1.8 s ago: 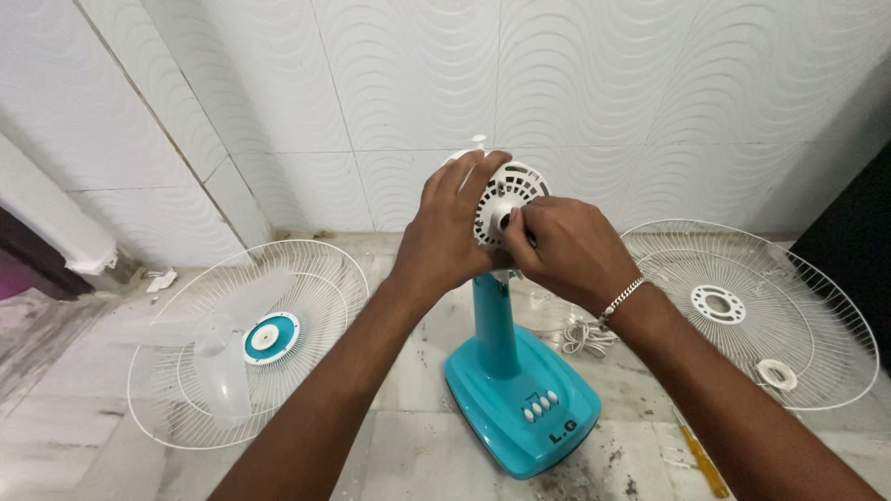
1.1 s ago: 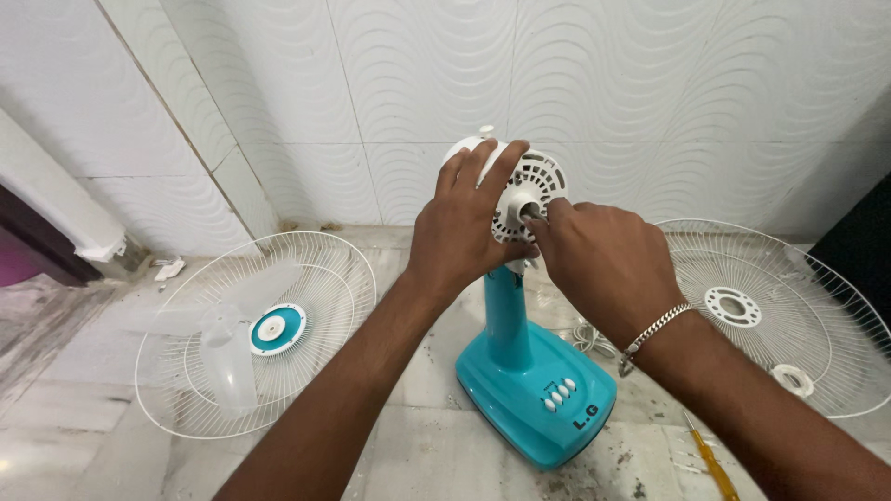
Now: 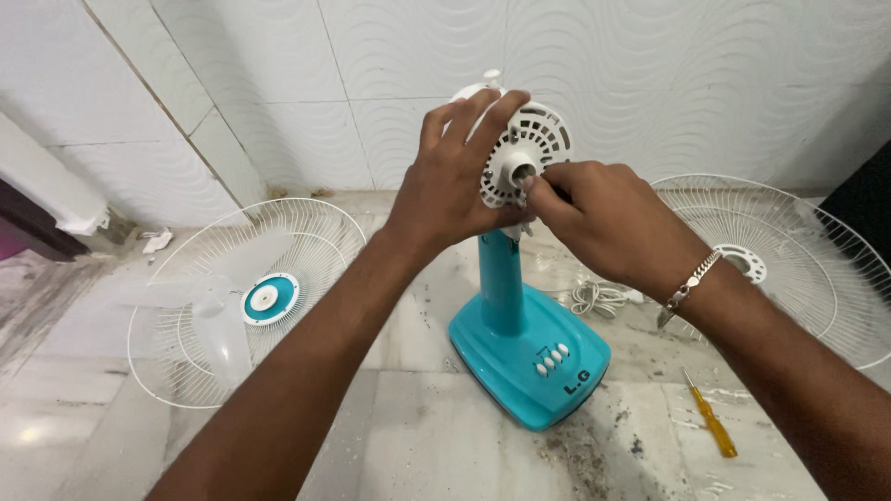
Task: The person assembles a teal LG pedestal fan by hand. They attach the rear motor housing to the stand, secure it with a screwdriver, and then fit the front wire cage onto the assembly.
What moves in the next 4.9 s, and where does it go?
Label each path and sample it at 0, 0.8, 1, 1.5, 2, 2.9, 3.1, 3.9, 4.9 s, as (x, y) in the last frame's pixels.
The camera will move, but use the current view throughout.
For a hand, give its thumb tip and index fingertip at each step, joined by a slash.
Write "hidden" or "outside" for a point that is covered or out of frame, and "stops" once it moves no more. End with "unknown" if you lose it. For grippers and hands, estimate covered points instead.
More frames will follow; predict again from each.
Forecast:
teal fan stand with white motor housing: (501, 276) (525, 280) (527, 285) (521, 281) (526, 287) (523, 281) (517, 280) stops
right hand: (526, 183)/(547, 215) (691, 398)/(706, 408) (691, 401)/(707, 410) (653, 363)/(656, 358) (714, 419)/(715, 409) (656, 364)/(662, 359) (645, 345)/(649, 337) (547, 251)/(549, 195) (622, 184)/(581, 181)

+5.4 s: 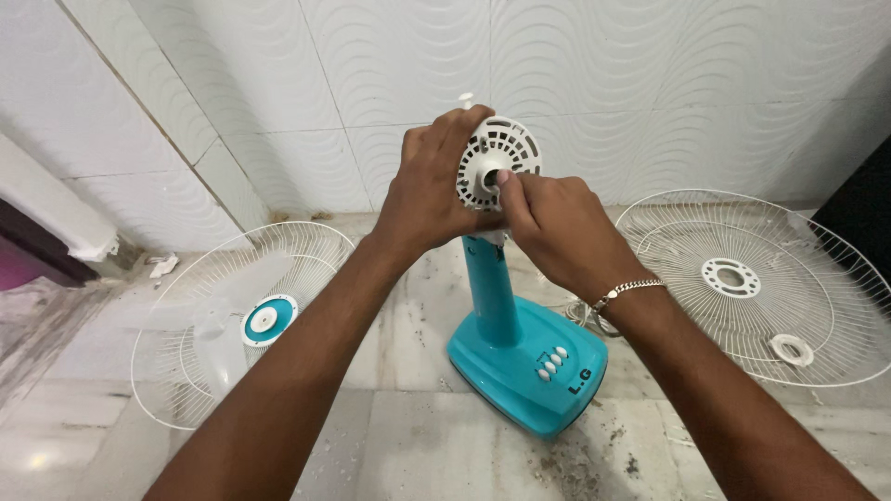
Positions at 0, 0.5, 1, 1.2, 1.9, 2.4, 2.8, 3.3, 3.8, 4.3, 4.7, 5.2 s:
small metal screw: hidden hidden hidden hidden hidden (562, 276) (516, 215) (498, 197) stops
right hand: (505, 178)/(516, 216) (506, 195)/(522, 197) (507, 189)/(525, 200) (502, 190)/(519, 203) (576, 301)/(572, 288) (570, 281)/(564, 279) (526, 216)/(530, 204) (505, 203)/(506, 190) (503, 204)/(504, 188) (503, 205)/(509, 193) (499, 204)/(506, 194) (501, 208)/(507, 203)

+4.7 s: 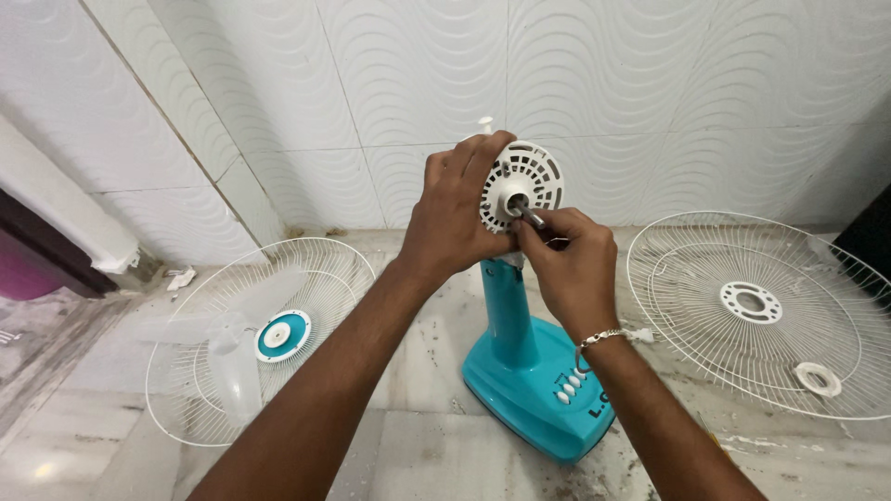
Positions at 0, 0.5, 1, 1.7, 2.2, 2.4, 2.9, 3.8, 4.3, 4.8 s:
left hand: (519, 237)/(508, 137) (518, 245)/(509, 138) (518, 243)/(509, 140) (519, 243)/(511, 139) (516, 245)/(511, 141) (518, 247)/(511, 140) (515, 245)/(510, 145) (532, 244)/(512, 138) stops
right hand: (520, 223)/(526, 214) (521, 228)/(527, 222) (517, 226)/(524, 225) (518, 228)/(524, 228) (518, 226)/(526, 229) (518, 223)/(525, 226) (519, 227)/(531, 233) (530, 212)/(536, 207) (527, 220)/(527, 216) (534, 213)/(528, 222)

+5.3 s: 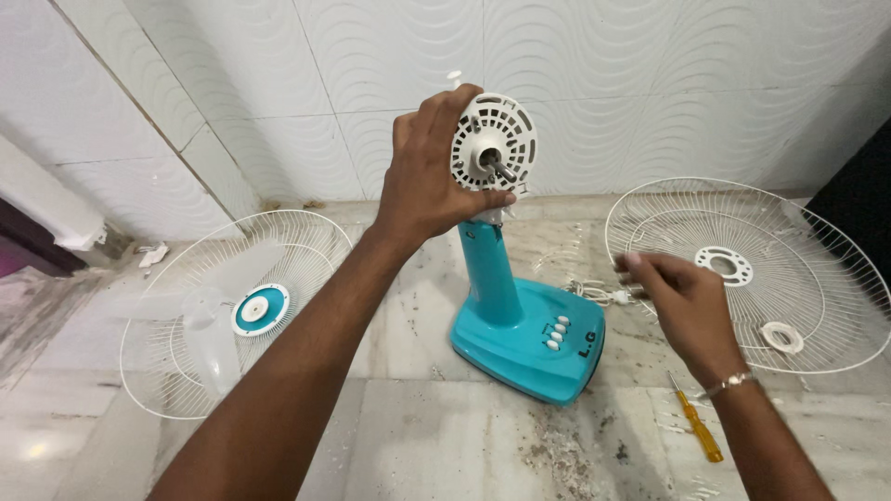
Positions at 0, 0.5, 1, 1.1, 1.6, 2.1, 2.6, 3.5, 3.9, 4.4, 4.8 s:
yellow-handled screwdriver: (695, 419) (684, 399) (658, 315) (629, 282) (518, 187) (513, 189) (498, 179) (492, 187) stops
right hand: (634, 263)/(624, 263) (677, 423)/(698, 402) (645, 324)/(655, 302) (620, 296)/(623, 275) (540, 225)/(545, 198) (536, 228)/(539, 199) (523, 217)/(529, 204) (524, 220)/(531, 201) (524, 218)/(531, 199) (524, 220)/(531, 205) (522, 213)/(536, 214)

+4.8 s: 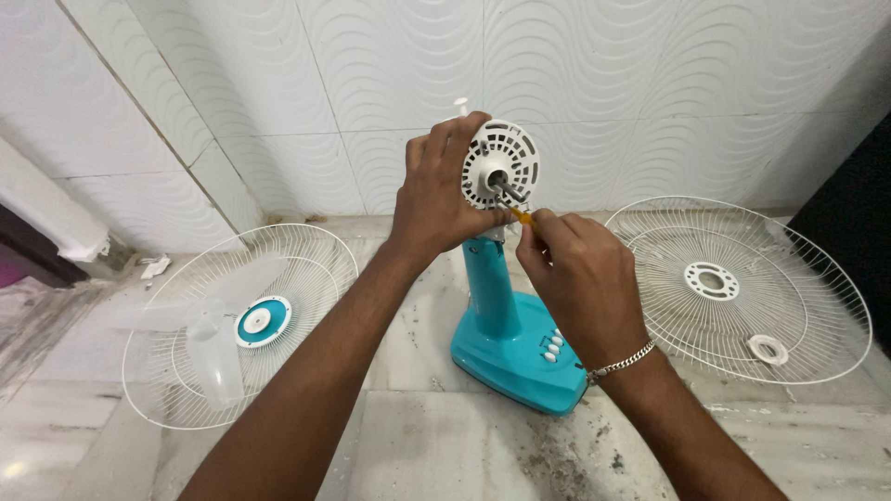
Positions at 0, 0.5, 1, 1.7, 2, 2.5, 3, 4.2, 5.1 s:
yellow-handled screwdriver: (523, 217) (531, 223) (527, 220) (533, 224) (532, 224) (537, 219) (540, 221) (541, 229) (547, 240)
left hand: (507, 223)/(486, 118) (516, 224)/(486, 117) (507, 227)/(487, 119) (514, 223)/(488, 118) (507, 224)/(487, 121) (508, 220)/(489, 119) (513, 220)/(492, 118) (516, 217)/(506, 118) (518, 224)/(518, 124)
right hand: (525, 231)/(538, 232) (515, 222)/(543, 253) (524, 231)/(546, 220) (516, 224)/(545, 238) (524, 235)/(553, 214) (533, 233)/(558, 235) (528, 236)/(570, 211) (531, 236)/(558, 229) (536, 242)/(562, 232)

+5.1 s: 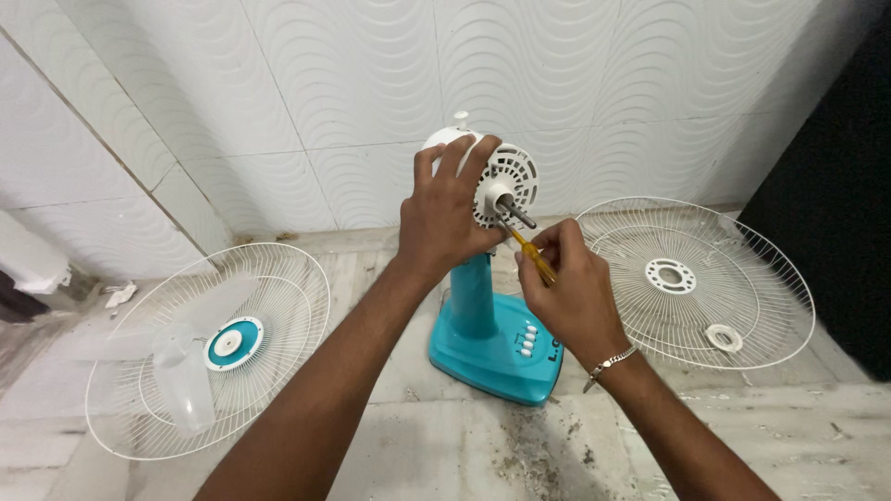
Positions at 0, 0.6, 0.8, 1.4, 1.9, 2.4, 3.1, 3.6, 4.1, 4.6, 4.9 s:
right hand: (517, 251)/(541, 241) (528, 236)/(538, 256) (528, 231)/(524, 263) (525, 255)/(542, 247) (535, 242)/(531, 264) (520, 255)/(536, 263) (528, 240)/(522, 268) (522, 254)/(534, 252) (521, 252)/(538, 250) (531, 241)/(525, 253) (523, 240)/(543, 241)

